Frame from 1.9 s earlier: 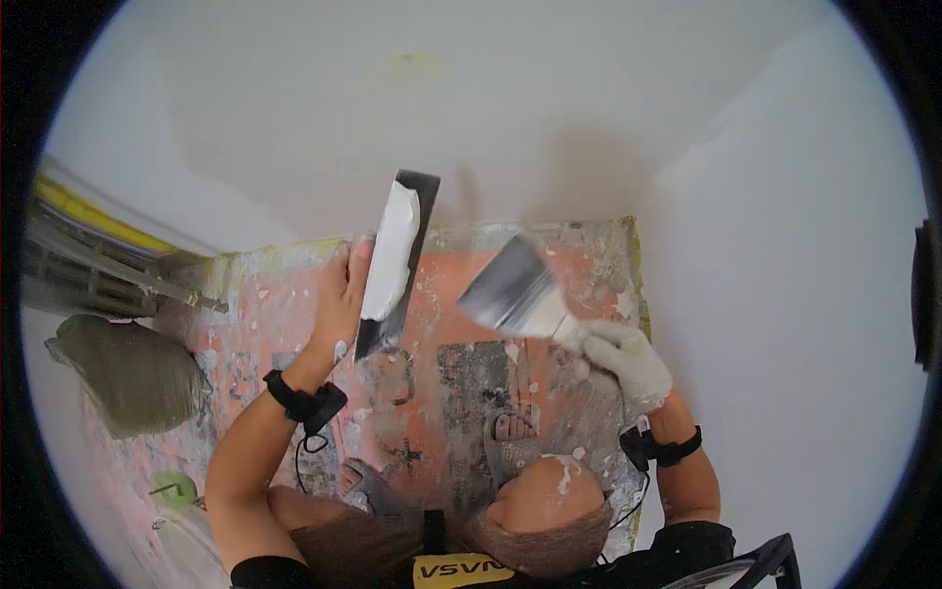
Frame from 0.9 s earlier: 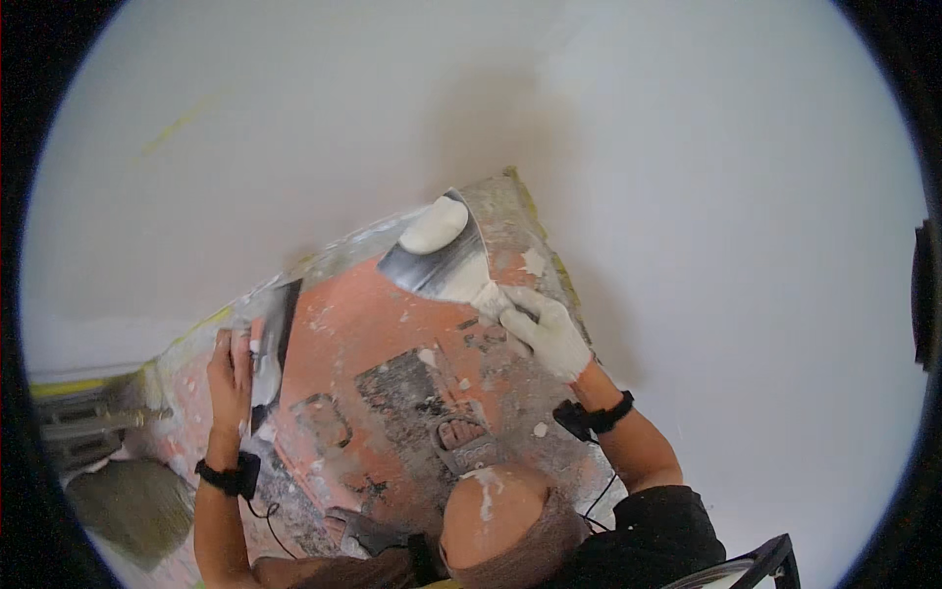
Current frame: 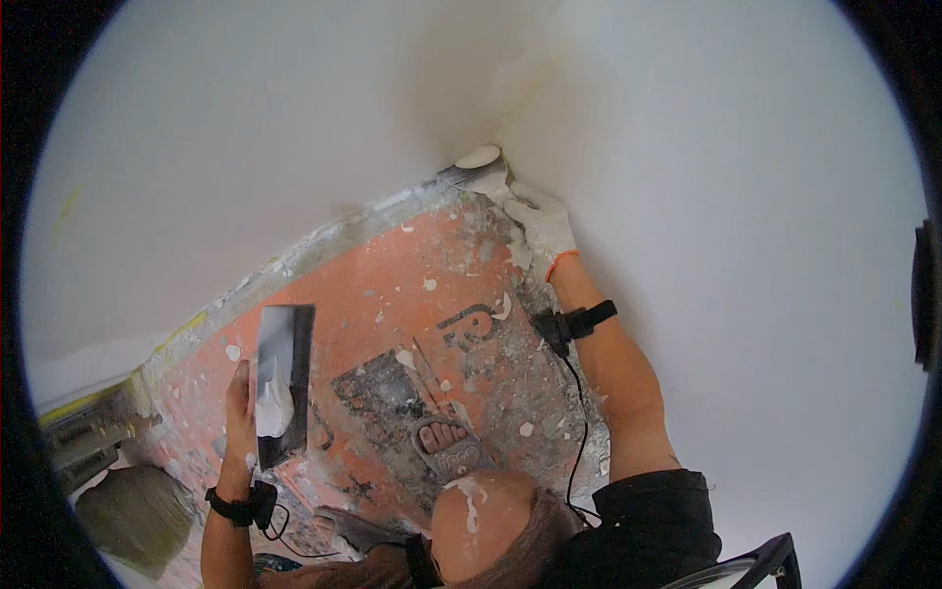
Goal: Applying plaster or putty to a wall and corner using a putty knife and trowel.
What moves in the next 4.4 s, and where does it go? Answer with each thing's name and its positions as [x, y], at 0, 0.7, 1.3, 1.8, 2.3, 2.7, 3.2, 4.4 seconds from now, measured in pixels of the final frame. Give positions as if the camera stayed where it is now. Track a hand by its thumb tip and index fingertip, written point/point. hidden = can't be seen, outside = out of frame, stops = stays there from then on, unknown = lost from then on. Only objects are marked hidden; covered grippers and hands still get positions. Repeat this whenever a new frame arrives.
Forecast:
rectangular steel trowel: [283, 383] [304, 368] [289, 335] [246, 328] [260, 391] [226, 418] [228, 408] [202, 420]
wide putty knife: [481, 172] outside [458, 227] [298, 413] [466, 240] [481, 200] [479, 215] [488, 142]
left hand: [251, 367]/[269, 376] [271, 358]/[293, 351] [246, 342]/[279, 327] [206, 341]/[207, 335] [247, 357]/[232, 346] [192, 430]/[188, 401] [201, 434]/[203, 410] [196, 484]/[199, 459]
right hand: [511, 201]/[508, 191] outside [559, 304]/[545, 271] [397, 441]/[367, 420] [525, 302]/[512, 283] [506, 247]/[495, 244] [508, 261]/[500, 255] [526, 134]/[516, 141]

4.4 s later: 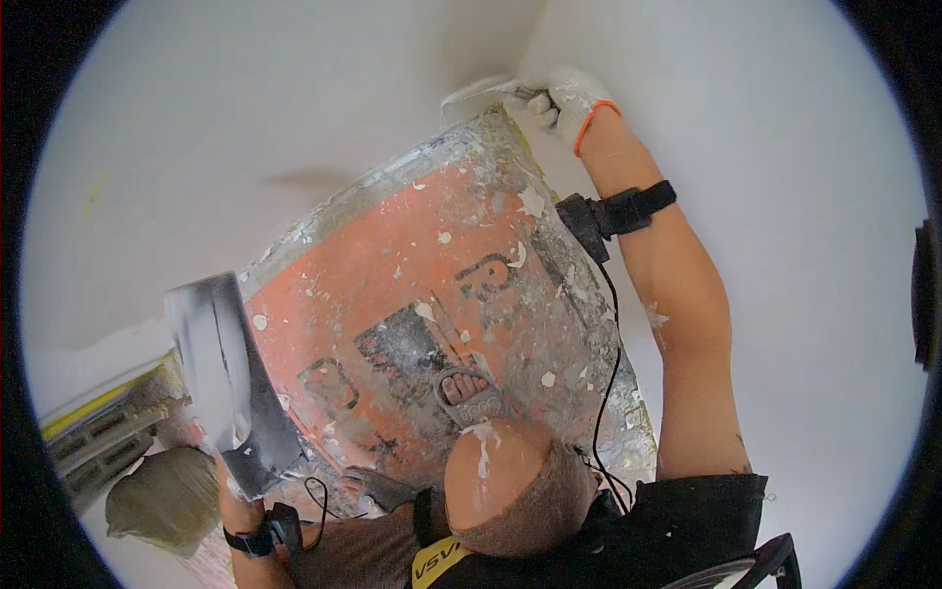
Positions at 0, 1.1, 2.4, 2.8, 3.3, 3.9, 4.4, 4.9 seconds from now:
rectangular steel trowel: [233, 383] [225, 390] [265, 382] [200, 381] [202, 396] stops
wide putty knife: [489, 91] [494, 127] [294, 265] [370, 256] [498, 131] [491, 122] [448, 132] [491, 123]
left hand: [225, 444]/[230, 422] [236, 441]/[237, 423] [253, 373]/[296, 370] [206, 367]/[246, 362] [209, 393]/[240, 382] [203, 397]/[236, 386] [206, 394]/[239, 376] [205, 394]/[237, 377]
right hand: [525, 80]/[515, 87] [511, 145]/[508, 156] [422, 329]/[388, 286] [444, 312]/[431, 279] [473, 182]/[500, 160] [459, 163]/[486, 151] [410, 186]/[442, 166] [455, 168]/[485, 148]

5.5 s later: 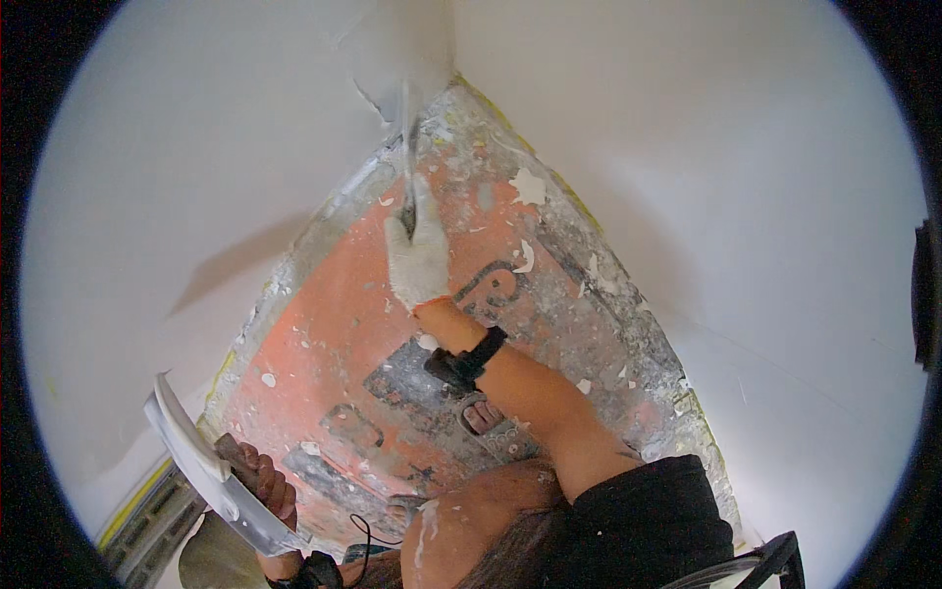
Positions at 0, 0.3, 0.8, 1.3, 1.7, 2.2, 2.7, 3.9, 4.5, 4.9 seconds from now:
rectangular steel trowel: [215, 471] [213, 475] [218, 433] [308, 337] [299, 384] [328, 357] [230, 469] [233, 468] [323, 358] [315, 361]
wide putty knife: [408, 135] [444, 101] [418, 210] [363, 358] [422, 224] [367, 287] [429, 138] [457, 153] [355, 304] [298, 277]
left hand: [218, 473]/[244, 449] [219, 477]/[247, 456] [213, 416]/[231, 392] [239, 359]/[231, 338] [256, 383]/[253, 372] [309, 358]/[340, 350] [226, 473]/[254, 465] [233, 464]/[263, 467] [312, 352]/[343, 343] [302, 344]/[345, 347]
right hand: [393, 207]/[425, 169] [406, 170]/[438, 136] [455, 290]/[447, 291] [446, 356]/[452, 382] [493, 300]/[488, 315] [450, 342]/[437, 300] [405, 176]/[405, 187] [475, 211]/[453, 230] [451, 337]/[433, 307] [413, 304]/[402, 337]

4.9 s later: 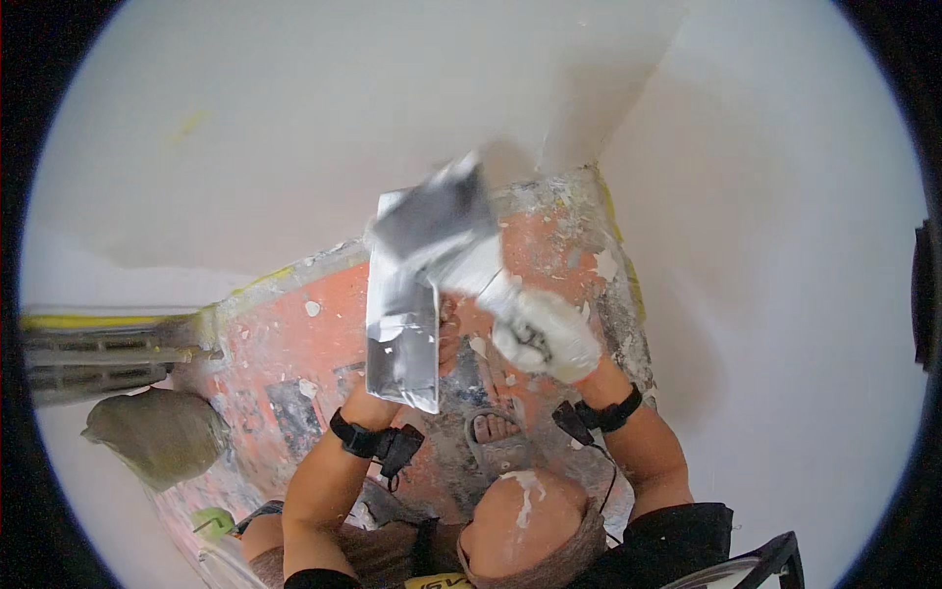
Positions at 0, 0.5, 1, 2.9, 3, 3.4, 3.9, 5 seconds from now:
rectangular steel trowel: [402, 309] [398, 295] [316, 346] [306, 380] [307, 380] [310, 377] [311, 378] [333, 357]
wide putty knife: [449, 236] [465, 312] [573, 211] [569, 191] [568, 189] [586, 182] [583, 186] [650, 95]
left hand: [397, 290]/[435, 310] [346, 267]/[335, 250] [286, 331]/[274, 306] [267, 369]/[308, 366] [267, 369]/[308, 366] [269, 365]/[313, 371] [272, 359]/[316, 365] [291, 342]/[335, 346]
right hand: [533, 298]/[502, 321] [542, 349]/[550, 374] [598, 250]/[588, 267] [584, 223]/[578, 225] [584, 218]/[578, 221] [610, 228]/[600, 228] [604, 221]/[596, 221] [717, 120]/[695, 118]

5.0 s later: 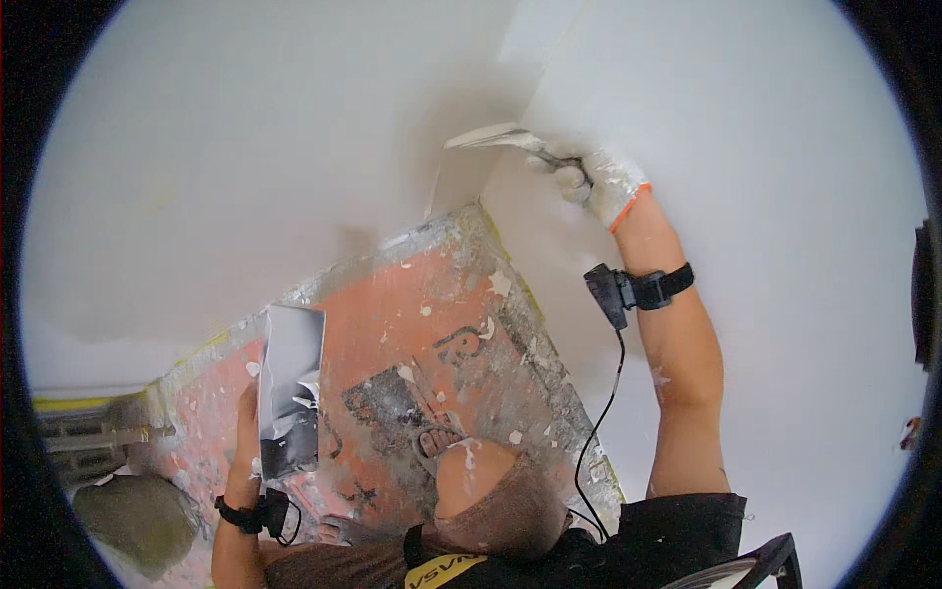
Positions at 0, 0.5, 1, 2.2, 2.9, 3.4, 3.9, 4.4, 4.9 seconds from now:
rectangular steel trowel: [291, 389] [307, 378] [305, 368] [279, 359] [267, 365] [330, 385] [328, 393] [317, 423] [311, 426]
wide putty knife: [500, 138] outside hidden [515, 84] [326, 318] hidden hidden outside [488, 113]
left hand: [254, 381]/[292, 379] [266, 364]/[306, 358] [281, 308]/[310, 293] [256, 358]/[279, 349] [242, 358]/[223, 350] [306, 382]/[292, 372] [307, 387]/[295, 383] [298, 402]/[290, 406] [289, 403]/[278, 414]
right hand: [552, 143]/[536, 146] [715, 88]/[695, 70] unknown

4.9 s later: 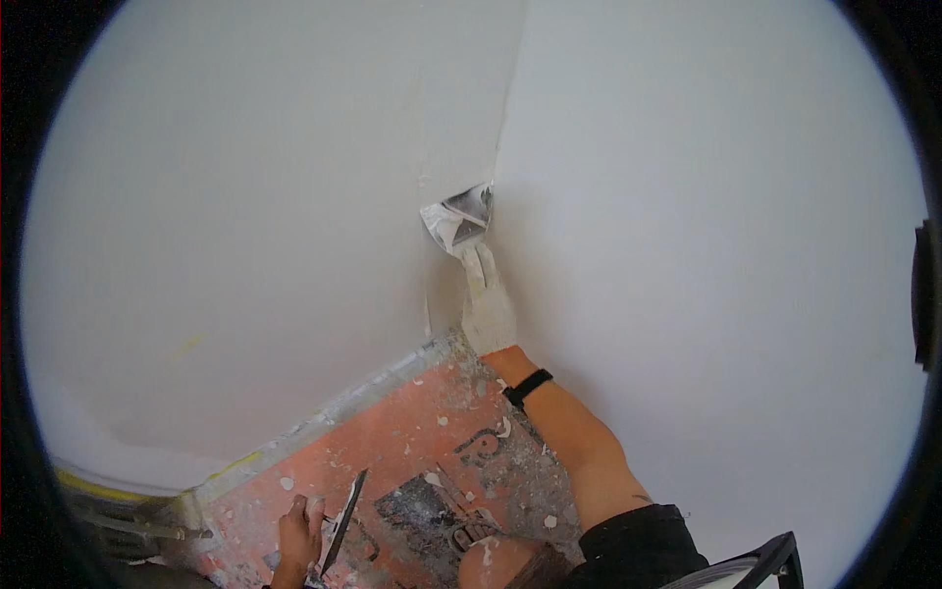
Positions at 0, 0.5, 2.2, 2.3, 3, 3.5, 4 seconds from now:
rectangular steel trowel: [343, 524] [353, 494] [313, 487] [308, 485] [314, 500] [388, 442] [388, 429]
wide putty knife: [461, 224] outside [446, 373] [436, 386] [380, 453] [311, 453] [308, 453]
left hand: [320, 503]/[311, 514] [326, 483]/[321, 489] [288, 486]/[309, 485] [286, 486]/[308, 483] [289, 487]/[278, 478] [377, 484]/[371, 499] [359, 482]/[365, 515]
right hand: [477, 288]/[474, 247] [597, 31]/outside [480, 411]/[476, 389] [477, 419]/[469, 399] [442, 456]/[419, 453] [386, 462]/[372, 438] [395, 444]/[388, 442]

